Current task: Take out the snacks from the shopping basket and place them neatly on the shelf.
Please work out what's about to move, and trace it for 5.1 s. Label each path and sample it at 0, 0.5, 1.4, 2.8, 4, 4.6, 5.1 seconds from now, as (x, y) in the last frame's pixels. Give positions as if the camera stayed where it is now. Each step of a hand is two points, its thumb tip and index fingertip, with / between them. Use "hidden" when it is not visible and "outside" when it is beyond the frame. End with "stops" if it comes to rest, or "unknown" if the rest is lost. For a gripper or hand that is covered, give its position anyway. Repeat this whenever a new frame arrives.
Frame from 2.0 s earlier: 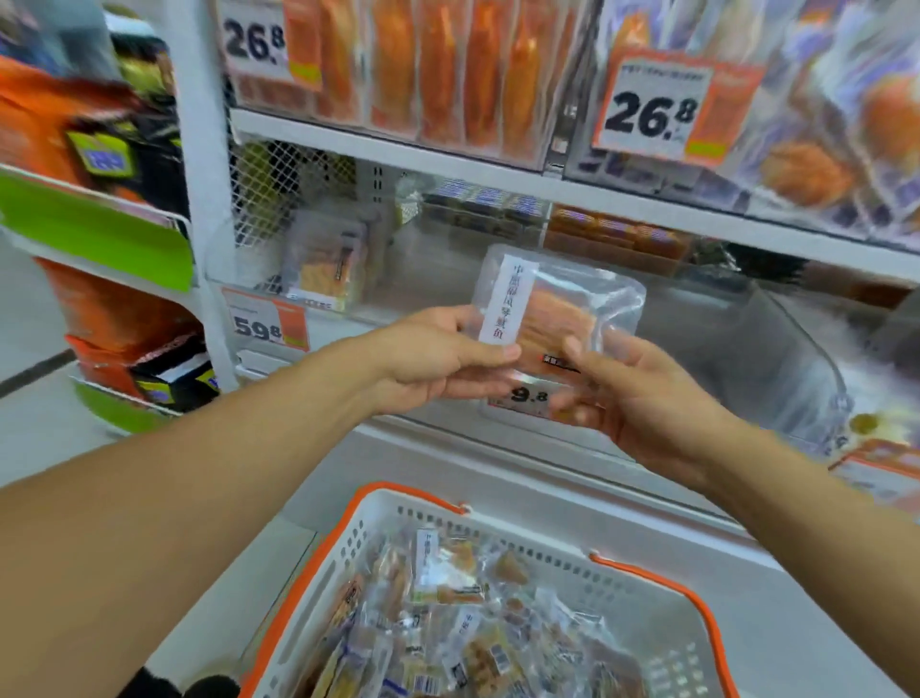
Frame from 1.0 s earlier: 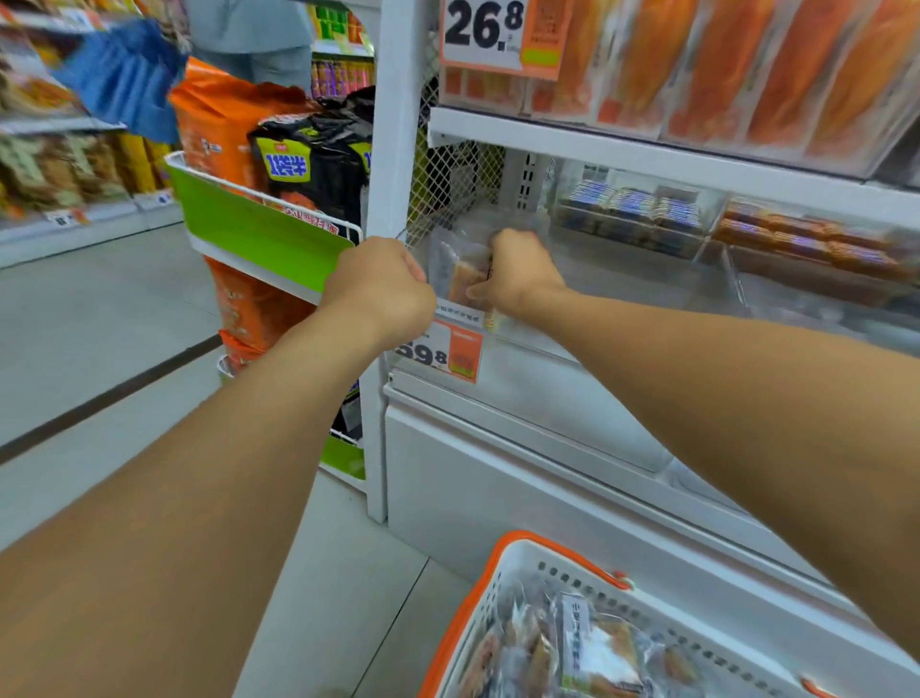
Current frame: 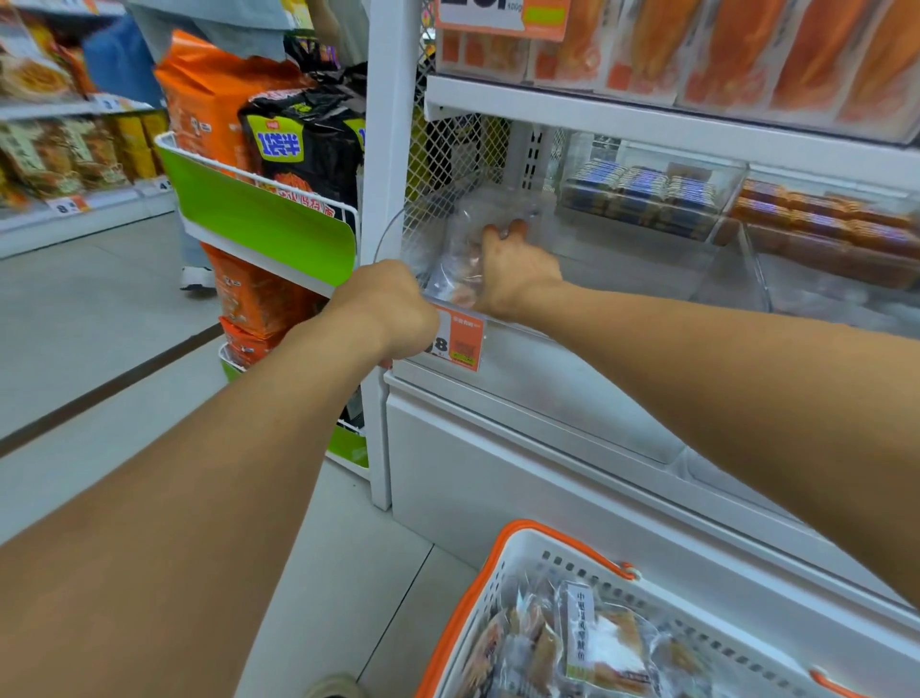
clear packet of reddish squid: (461, 265) (471, 275) (469, 263) (529, 287) hidden hidden hidden
clear packet of yellow squid: hidden hidden hidden outside (457, 271) (465, 274) (465, 274)
left hand: (417, 313)/(414, 318) (425, 262)/(439, 257) (421, 260)/(437, 257) outside/(679, 633) (432, 280)/(413, 293) (447, 347)/(448, 384) (540, 600)/(530, 600)
right hand: (464, 298)/(491, 237) (476, 325)/(512, 231) (462, 311)/(501, 207) outside (474, 297)/(497, 303) (514, 277)/(544, 284) outside

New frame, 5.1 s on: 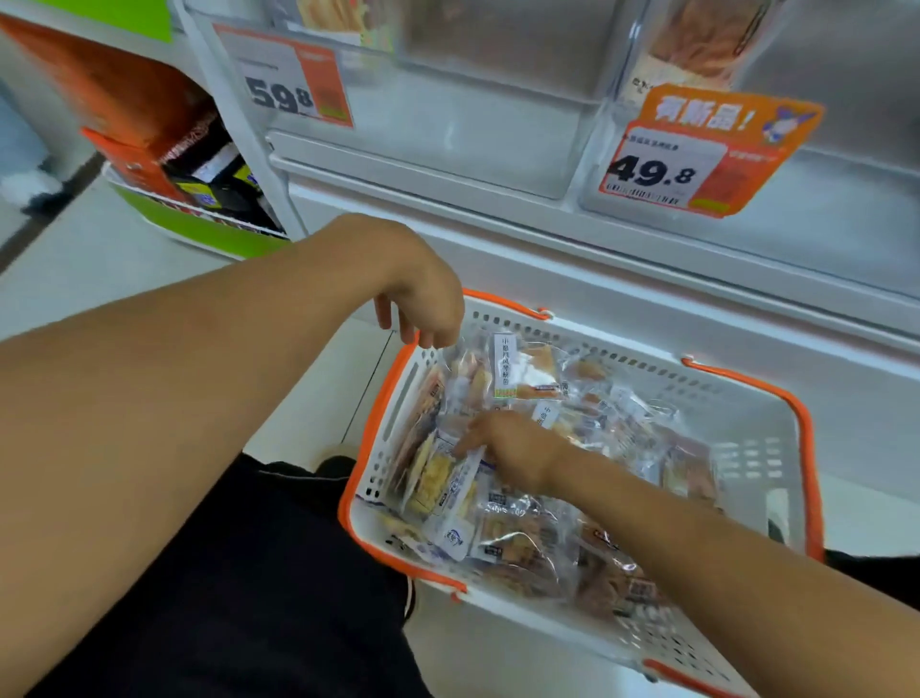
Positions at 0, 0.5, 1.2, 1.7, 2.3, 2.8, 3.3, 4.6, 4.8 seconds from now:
blue-trimmed grilled fish packet: (459, 498) (828, 337) outside outside outside stops
blue-trimmed grilled fish packet: (430, 478) (430, 478) (430, 478) (430, 478) (430, 478) (430, 478) (445, 477) outside outside
left hand: (445, 338)/(443, 343) (749, 315)/(771, 303) outside outside outside (525, 409)/(520, 396) (452, 386)/(459, 388) outside outside
right hand: (506, 468)/(459, 453) (894, 207)/(903, 266) outside outside outside (616, 472)/(610, 437) (500, 471)/(497, 480) outside outside

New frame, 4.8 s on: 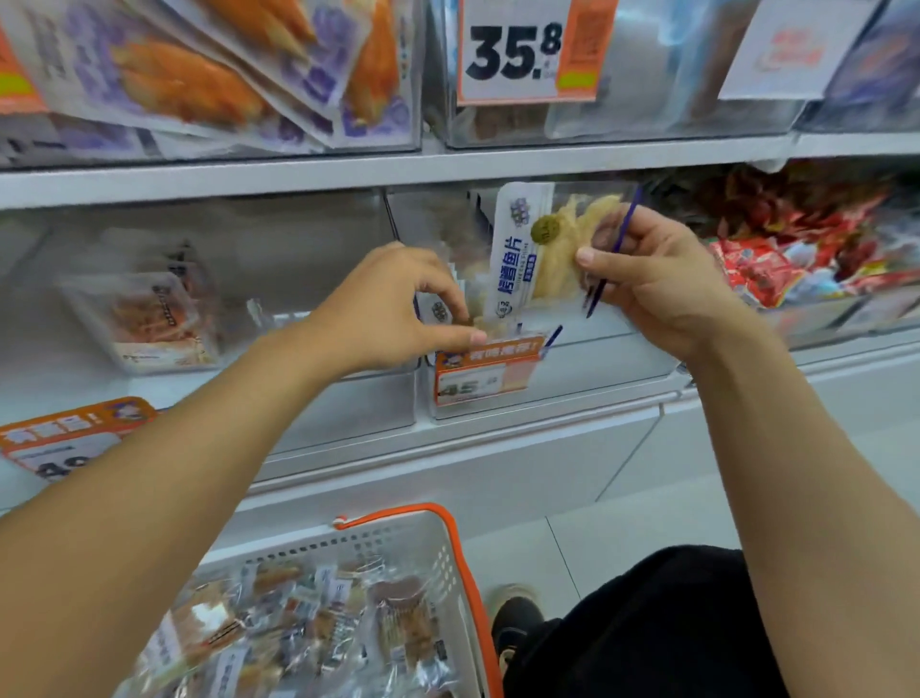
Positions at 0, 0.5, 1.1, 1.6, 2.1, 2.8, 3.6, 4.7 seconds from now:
blue-trimmed grilled fish packet: (561, 252) (491, 323) (482, 321) (482, 321) hidden hidden hidden hidden
blue-trimmed grilled fish packet: hidden hidden hidden outside outside (220, 416) (493, 313) (490, 327)
left hand: (488, 335)/(468, 321) (467, 312)/(460, 312) (448, 316)/(445, 272) outside/(74, 670) outside (194, 463)/(247, 428) (454, 333)/(443, 305) (448, 339)/(446, 302)
right hand: (576, 259)/(590, 231) (531, 333)/(514, 332) (535, 302)/(525, 283) outside/(227, 668) outside (267, 292)/(257, 344) (527, 301)/(522, 306) (535, 227)/(511, 294)

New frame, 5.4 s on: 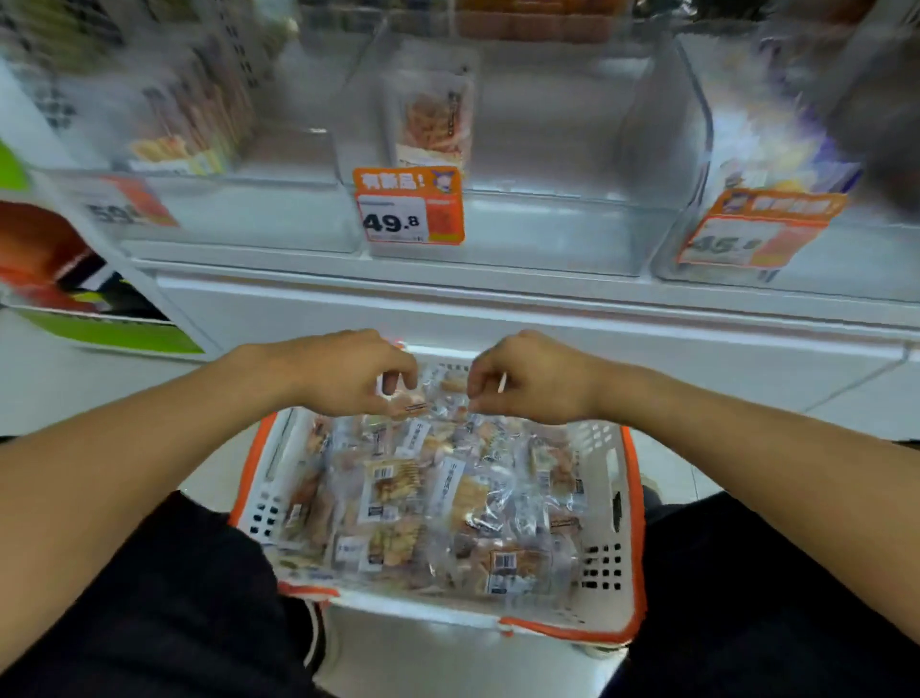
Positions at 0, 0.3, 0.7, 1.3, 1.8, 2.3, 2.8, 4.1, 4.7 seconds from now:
clear packet of yellow squid: (471, 499) (471, 499) (456, 474) (413, 316) (331, 300) (325, 227) (149, 120) (125, 137) (125, 137)
clear packet of reddish squid: hidden hidden (474, 498) (444, 306) (454, 366) (364, 458) hidden (455, 482) (374, 341)
left hand: (397, 409)/(408, 387) (325, 386)/(343, 356) (348, 406)/(365, 373) (386, 309)/(402, 260) (288, 293)/(277, 276) (291, 255)/(322, 230) (30, 177)/(42, 150) (361, 359)/(354, 353) (318, 401)/(392, 290)
right hand: (473, 396)/(484, 395) (473, 489)/(480, 443) (477, 442)/(477, 451) (421, 256)/(466, 248) (449, 317)/(475, 319) (345, 288)/(340, 281) (176, 146)/(203, 148) (456, 483)/(439, 424) (399, 322)/(389, 308)

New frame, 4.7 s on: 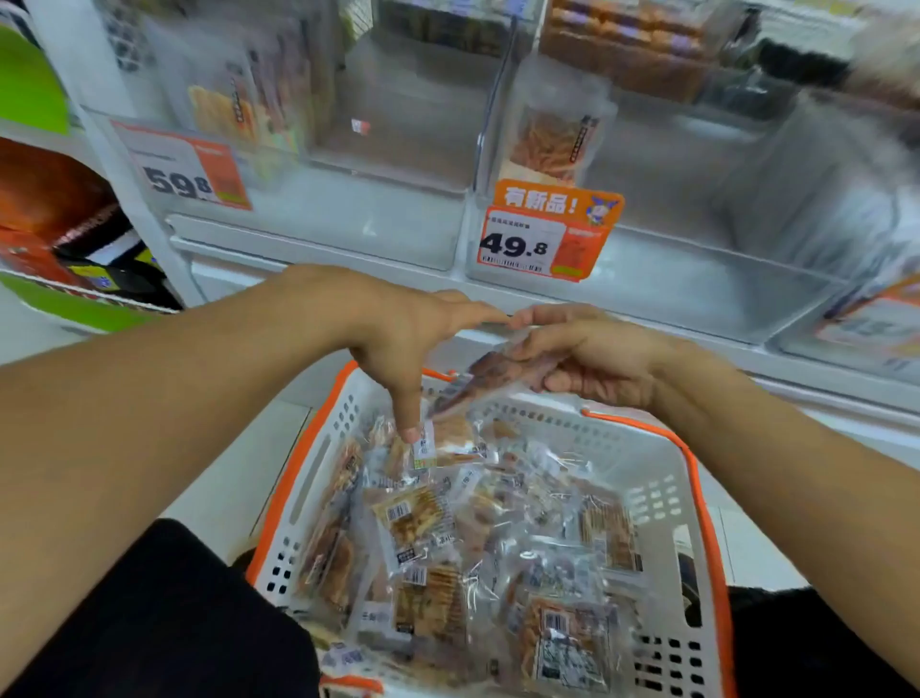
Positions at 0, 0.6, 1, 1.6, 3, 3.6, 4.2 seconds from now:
clear packet of reddish squid: (490, 377) (435, 161) (299, 4) (192, 86) (197, 91) (205, 90) (205, 90)
left hand: (419, 441)/(504, 317) (422, 210)/(437, 220) (203, 90)/(193, 62) (199, 226)/(189, 240) (184, 206)/(181, 191) (309, 278)/(289, 288) (443, 396)/(437, 379)
right hand: (513, 357)/(505, 339) (444, 204)/(422, 178) (337, 36)/(347, 39) (228, 117)/(260, 117) (232, 115)/(265, 133) (274, 81)/(328, 129) (458, 450)/(480, 444)

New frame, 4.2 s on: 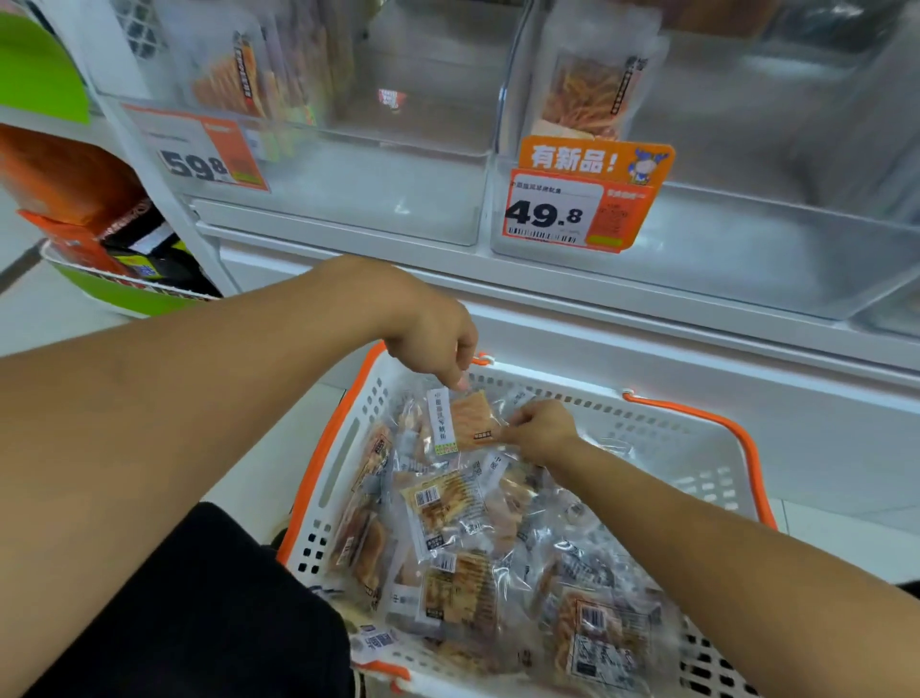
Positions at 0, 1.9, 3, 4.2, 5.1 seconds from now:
clear packet of yellow squid: (466, 420) (219, 75) (219, 75) hidden hidden
clear packet of yellow squid: (441, 505) (441, 505) (475, 325) (215, 64) (192, 75)
left hand: (468, 385)/(463, 366) (261, 210)/(261, 227) (459, 430)/(474, 359) (135, 110)/(169, 109) (374, 312)/(374, 321)
right hand: (490, 439)/(512, 433) (264, 128)/(299, 120) (495, 299)/(491, 314) (254, 117)/(294, 125) (446, 289)/(463, 310)

